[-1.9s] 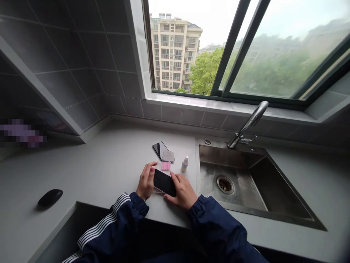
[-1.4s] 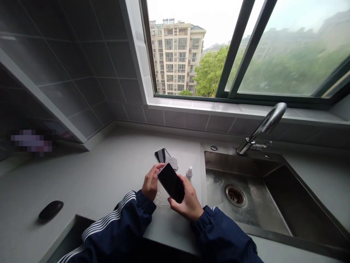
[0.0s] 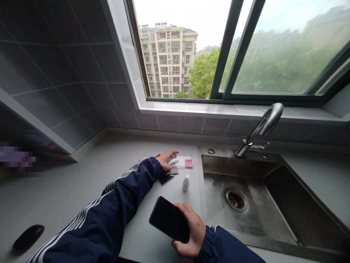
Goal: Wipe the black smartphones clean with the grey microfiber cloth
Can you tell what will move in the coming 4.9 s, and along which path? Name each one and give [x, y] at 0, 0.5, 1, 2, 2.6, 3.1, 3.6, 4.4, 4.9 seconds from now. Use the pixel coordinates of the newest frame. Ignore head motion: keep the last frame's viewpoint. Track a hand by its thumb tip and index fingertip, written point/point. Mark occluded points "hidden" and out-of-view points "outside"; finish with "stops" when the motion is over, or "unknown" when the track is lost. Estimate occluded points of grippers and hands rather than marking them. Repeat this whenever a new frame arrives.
black smartphone with pale edge: [170, 219] [170, 217] [173, 208] [168, 178] [169, 178] [168, 177] [164, 173] [180, 177] hidden
black smartphone with curved screen: [166, 178] [158, 167] [152, 173] [148, 174] stops
grey microfiber cloth: [172, 171] [172, 171] [172, 171] hidden hidden hidden hidden [179, 176] [179, 178]
small white spray bottle: [186, 183] [186, 183] [186, 183] [186, 183] [186, 147] [183, 145] stops
left hand: [171, 167]/[179, 154] [169, 178]/[168, 160] [155, 188]/[162, 172] [161, 165]/[176, 168] [161, 166]/[177, 169] [160, 167]/[175, 167] [157, 166]/[170, 163] [175, 166]/[187, 167] unknown
right hand: [180, 242]/[172, 206] [180, 240]/[172, 205] [178, 228]/[176, 198] [187, 195]/[190, 191] [183, 151]/[184, 147] [186, 151]/[188, 147] [172, 172]/[172, 167] [178, 195]/[178, 175] [179, 192]/[177, 176]

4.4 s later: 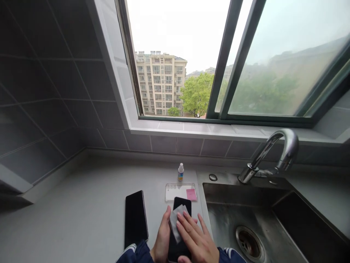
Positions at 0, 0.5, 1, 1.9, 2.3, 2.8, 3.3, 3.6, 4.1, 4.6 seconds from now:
black smartphone with pale edge: [180, 228] hidden hidden [180, 232] [179, 230] [183, 240] [178, 227] [177, 225] [185, 241] [180, 228]
grey microfiber cloth: [178, 220] [179, 223] [177, 226] [186, 217] [182, 227] [186, 213] [174, 252] [180, 232] [190, 210] [173, 249]
right hand: [179, 262]/[177, 224] [179, 254]/[176, 226] outside/[175, 230] [192, 241]/[185, 224] [192, 250]/[183, 234] [184, 251]/[185, 216] outside/[174, 262] [190, 251]/[182, 236] [189, 238]/[192, 209] outside/[171, 252]

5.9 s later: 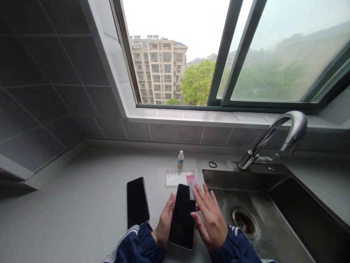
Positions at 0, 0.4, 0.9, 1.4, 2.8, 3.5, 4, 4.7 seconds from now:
black smartphone with pale edge: [183, 216] [178, 208] [178, 210] [179, 212] [185, 222] [181, 209] [184, 218] [180, 207]
grey microfiber cloth: [193, 191] [180, 212] [182, 206] [185, 202] [190, 197] [177, 222] [187, 200] [176, 228]
left hand: [176, 194]/[193, 194] [168, 190]/[182, 187] [167, 189]/[182, 184] [168, 191]/[185, 186] [181, 203]/[191, 196] [172, 191]/[189, 196] [176, 195]/[191, 192] [167, 190]/[187, 193]
right hand: [193, 214]/[194, 191] [183, 248]/[177, 221] [184, 234]/[179, 212] [186, 231]/[182, 205] [184, 229]/[187, 199] [178, 253]/[172, 229] [185, 225]/[184, 201] outside/[174, 240]

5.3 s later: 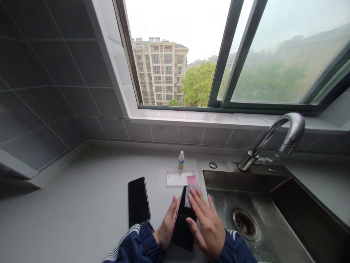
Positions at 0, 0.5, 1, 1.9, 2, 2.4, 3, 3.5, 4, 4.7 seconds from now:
black smartphone with pale edge: [185, 218] [184, 215] [180, 207] [185, 220] [184, 219] [184, 215] [184, 219] [185, 217] [185, 215] [186, 221]
grey microfiber cloth: [191, 197] [179, 212] [176, 226] [188, 199] [186, 202] [180, 218] [187, 201] [185, 203] [183, 210] [190, 196]
left hand: [177, 194]/[193, 190] [171, 191]/[190, 192] [166, 189]/[187, 190] [175, 195]/[191, 191] [173, 194]/[191, 191] [172, 191]/[191, 192] [172, 194]/[190, 190] [175, 195]/[192, 194] [175, 193]/[193, 196] [180, 199]/[192, 192]
right hand: [190, 218]/[189, 196] [179, 254]/[175, 216] outside/[170, 233] [186, 225]/[186, 200] [185, 227]/[184, 202] [183, 244]/[176, 224] [188, 224]/[184, 204] [186, 227]/[180, 206] [185, 234]/[178, 214] [188, 220]/[188, 196]

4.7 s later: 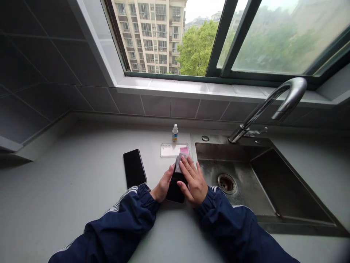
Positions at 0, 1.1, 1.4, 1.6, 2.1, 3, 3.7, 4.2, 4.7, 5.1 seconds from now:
black smartphone with pale edge: [178, 181] [177, 179] [175, 172] [174, 172] [175, 175] [178, 181] [174, 176] [174, 173] [174, 176] [174, 177]
grey microfiber cloth: [182, 163] [182, 165] [169, 194] [171, 182] [180, 169] [176, 168] [179, 165] [171, 193] [180, 163] [179, 162]
left hand: [173, 165]/[184, 159] [167, 160]/[183, 159] [163, 158]/[182, 160] [163, 158]/[181, 159] [165, 159]/[180, 158] [169, 162]/[184, 161] [163, 158]/[181, 157] [162, 158]/[181, 158] [166, 159]/[181, 157] [165, 159]/[181, 157]
right hand: [180, 181]/[180, 162] [180, 183]/[179, 165] [174, 211]/[166, 198] [176, 197]/[169, 181] [181, 184]/[177, 170] [176, 188]/[175, 169] [183, 178]/[179, 165] [175, 205]/[170, 199] [186, 175]/[183, 161] [181, 186]/[177, 169]

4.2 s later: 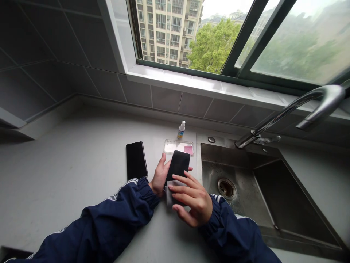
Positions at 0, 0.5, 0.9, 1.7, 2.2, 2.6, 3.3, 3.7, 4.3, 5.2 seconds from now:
grey microfiber cloth: [173, 192] [185, 162] [184, 161] [180, 167] [177, 179] [184, 161] [185, 161] [175, 182] [183, 164] [178, 172]
right hand: [176, 205]/[172, 198] [189, 175]/[187, 160] [184, 186]/[182, 168] [180, 188]/[174, 175] [177, 199]/[172, 191] [184, 181]/[181, 167] [184, 179]/[183, 163] [174, 207]/[169, 196] [180, 187]/[178, 171] [174, 196]/[171, 180]

